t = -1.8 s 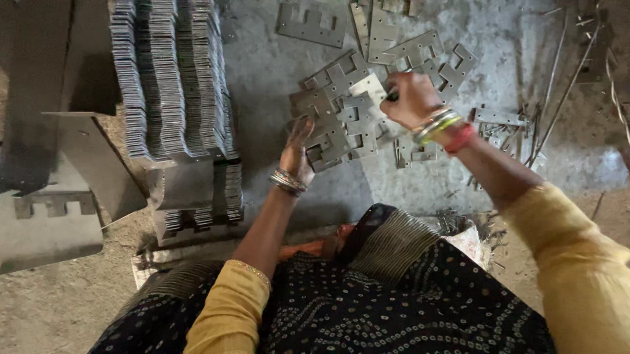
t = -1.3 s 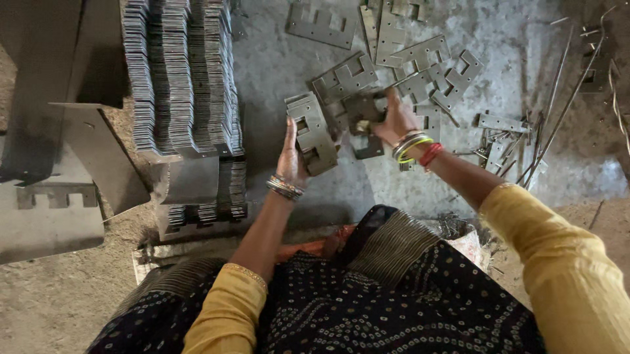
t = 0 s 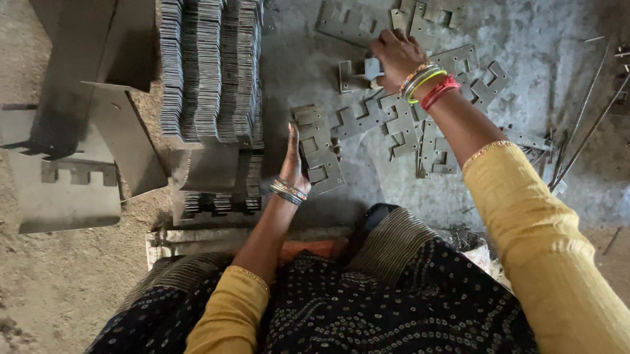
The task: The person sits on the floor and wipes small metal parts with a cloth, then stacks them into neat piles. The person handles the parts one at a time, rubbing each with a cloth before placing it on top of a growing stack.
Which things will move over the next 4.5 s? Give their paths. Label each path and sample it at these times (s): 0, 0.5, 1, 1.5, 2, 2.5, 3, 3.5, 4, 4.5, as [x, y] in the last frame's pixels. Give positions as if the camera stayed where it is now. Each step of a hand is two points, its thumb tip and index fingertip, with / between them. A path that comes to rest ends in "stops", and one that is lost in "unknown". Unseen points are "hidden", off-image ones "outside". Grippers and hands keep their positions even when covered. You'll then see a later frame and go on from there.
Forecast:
bunch of notched metal plates: [317, 148] [318, 148] [313, 148] [320, 150] [321, 145] [318, 149] [313, 158] [334, 154] [343, 160] [343, 154]
E-shaped metal plate: [350, 23] [350, 23] [350, 23] [350, 23] [350, 23] [373, 30] [375, 74] hidden hidden hidden
E-shaped metal plate: [359, 75] [358, 80] [357, 78] [345, 123] hidden hidden hidden hidden hidden hidden
E-shaped metal plate: [360, 119] [360, 119] [360, 119] [363, 112] [366, 106] hidden hidden hidden hidden hidden
left hand: [289, 127]/[322, 128] [293, 126]/[304, 127] [284, 129]/[291, 129] [287, 126]/[329, 130] [306, 127]/[325, 130] [292, 137]/[293, 141] [294, 147]/[313, 137] [314, 138]/[340, 140] [327, 138]/[352, 150] [336, 131]/[352, 139]
right hand: [380, 80]/[373, 50] [381, 82]/[367, 64] [386, 80]/[370, 57] [362, 118]/[344, 103] [367, 115]/[364, 106] [369, 66]/[371, 39] [357, 107]/[353, 91] [448, 137]/[451, 120] [450, 124]/[444, 114] [434, 167]/[433, 161]

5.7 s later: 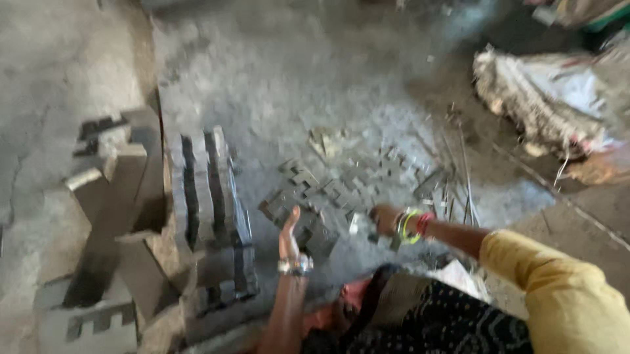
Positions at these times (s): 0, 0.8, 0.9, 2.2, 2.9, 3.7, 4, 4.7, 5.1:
bunch of notched metal plates: [301, 224] [265, 232] [263, 234] [279, 234] [299, 252] [300, 251] [301, 240] [305, 247] [305, 246]
E-shaped metal plate: [301, 177] [301, 177] [301, 177] [346, 205] hidden hidden hidden hidden hidden
E-shaped metal plate: hidden hidden hidden hidden [364, 209] [356, 203] [334, 211] hidden hidden
left hand: [293, 213]/[300, 207] [247, 216]/[264, 212] [245, 220]/[257, 211] [266, 222]/[282, 217] [277, 238]/[296, 235] [300, 243]/[303, 239] [300, 237]/[304, 230] [290, 233]/[300, 227] [289, 233]/[298, 227]
right hand: [380, 228]/[374, 218] [401, 162]/[399, 161] [397, 166]/[393, 172] [347, 220]/[343, 206] [362, 210]/[370, 204] [369, 206]/[366, 195] [344, 211]/[341, 204] [336, 221]/[331, 206] [331, 213]/[334, 198]

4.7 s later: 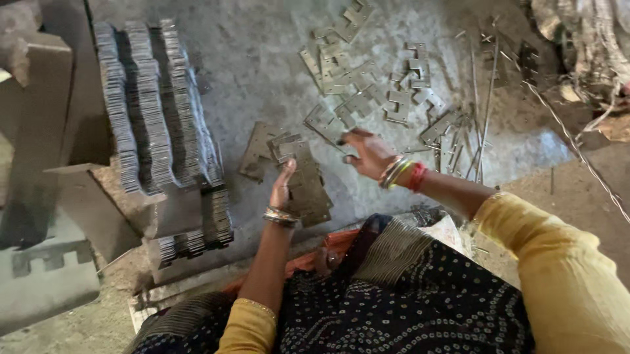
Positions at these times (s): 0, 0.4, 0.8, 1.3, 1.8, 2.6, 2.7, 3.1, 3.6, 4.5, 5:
bunch of notched metal plates: [303, 182] [303, 181] [297, 185] [300, 192] [294, 192] [299, 191] [297, 192] [293, 181] [295, 185] [298, 182] [300, 178]
E-shaped metal plate: [326, 126] [332, 126] [328, 132] [332, 141] hidden hidden hidden hidden hidden hidden hidden
E-shaped metal plate: hidden hidden hidden hidden hidden hidden hidden hidden hidden [326, 120] [323, 155]
left hand: [288, 166]/[299, 160] [288, 165]/[298, 160] [288, 167]/[303, 168] [280, 165]/[301, 163] [267, 173]/[301, 173] [265, 173]/[288, 167] [264, 174]/[291, 167] [262, 168]/[297, 166] [273, 172]/[296, 168] [265, 166]/[290, 160] [283, 164]/[298, 161]
right hand: [343, 160]/[341, 143] [336, 149]/[341, 133] [341, 142]/[343, 128] [337, 150]/[330, 140] [340, 73]/[350, 58] [373, 96]/[378, 69] [379, 77]/[397, 42] [370, 93]/[378, 57] [367, 88]/[372, 63] [344, 128]/[333, 103] [339, 152]/[343, 146]

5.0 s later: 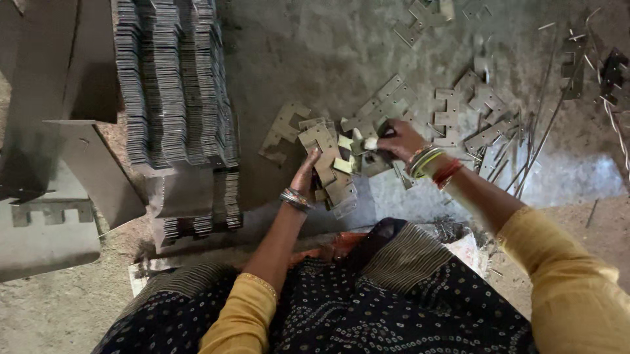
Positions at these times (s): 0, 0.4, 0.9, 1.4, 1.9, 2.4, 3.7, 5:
bunch of notched metal plates: [330, 165] [331, 172] [328, 167] [333, 171] [333, 173] [330, 167] [329, 165] [342, 154]
E-shaped metal plate: [379, 104] [379, 104] [379, 104] [389, 100] [398, 127] [417, 109] hidden hidden
left hand: [315, 149]/[330, 148] [314, 152]/[329, 152] [302, 154]/[316, 149] [318, 161]/[331, 160] [312, 161]/[325, 162] [317, 159]/[331, 159] [318, 154]/[329, 153] [333, 159]/[347, 153]
right hand: [373, 145]/[378, 140] [380, 139]/[387, 128] [365, 156]/[366, 145] [400, 118]/[382, 106] [409, 135]/[399, 105] [419, 108]/[412, 103] [397, 140]/[393, 118] [369, 140]/[367, 126]

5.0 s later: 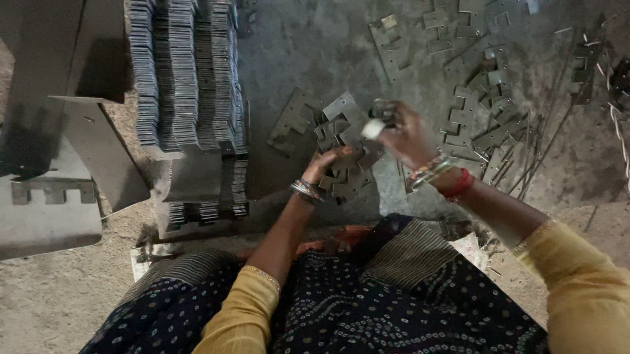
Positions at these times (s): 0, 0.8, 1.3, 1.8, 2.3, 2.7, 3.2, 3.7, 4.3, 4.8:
bunch of notched metal plates: [344, 148] [342, 154] [334, 153] [327, 150] [318, 177] [298, 170] [334, 109] [261, 102] [254, 99] [253, 84]
E-shaped metal plate: [460, 122] [419, 116] hidden hidden hidden hidden hidden hidden hidden hidden
E-shaped metal plate: [392, 48] [392, 48] [392, 48] [397, 40] [417, 141] [395, 147] hidden hidden hidden hidden
left hand: [335, 153]/[349, 147] [331, 149]/[344, 145] [315, 144]/[332, 141] [322, 149]/[333, 146] [305, 161]/[317, 160] [289, 148]/[299, 152] [293, 128]/[293, 99] [246, 78]/[207, 30] [201, 86]/[203, 81] [217, 88]/[205, 80]
right hand: [372, 134]/[370, 119] [428, 122]/[430, 111] [392, 94]/[411, 72] [401, 64]/[408, 49] [358, 150]/[366, 127] [339, 150]/[353, 128] [304, 124]/[354, 68] [279, 118]/[294, 78] [266, 109]/[303, 80] [255, 120]/[293, 82]

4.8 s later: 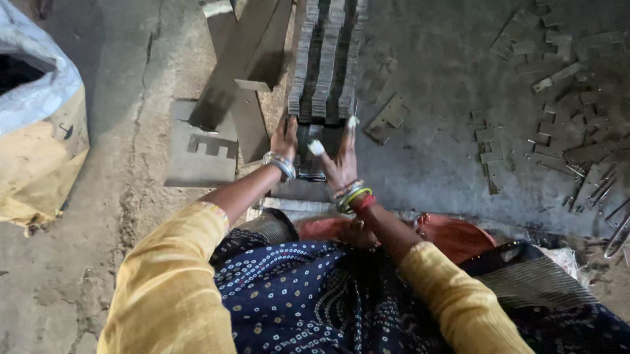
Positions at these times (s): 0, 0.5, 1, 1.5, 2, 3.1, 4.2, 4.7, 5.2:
bunch of notched metal plates: [321, 112] [317, 146] hidden hidden hidden hidden hidden hidden hidden
small bunch of notched metal plates: hidden hidden [357, 88] [386, 115] [418, 119] [420, 129] [424, 145] [435, 129] [432, 127]
E-shaped metal plate: [388, 118] [383, 124] [402, 169] [454, 132] hidden hidden hidden hidden hidden
E-shaped metal plate: hidden hidden hidden hidden [543, 115] [482, 115] hidden hidden hidden
E-shaped metal plate: hidden hidden hidden hidden hidden hidden [481, 106] [431, 190] [431, 190]
left hand: [295, 116]/[289, 110] [321, 113]/[309, 95] [373, 104]/[363, 100] [401, 116]/[396, 112] [432, 114]/[431, 107] [430, 119]/[433, 115] [434, 146]/[432, 139] [436, 134]/[434, 131] [439, 130]/[436, 117]
right hand: [317, 141]/[355, 112] [384, 135]/[388, 125] [411, 166]/[398, 153] [466, 139]/[455, 129] [513, 125]/[536, 123] [492, 111]/[503, 97] [563, 105]/[576, 93] [546, 114]/[555, 92] [578, 130]/[591, 99]

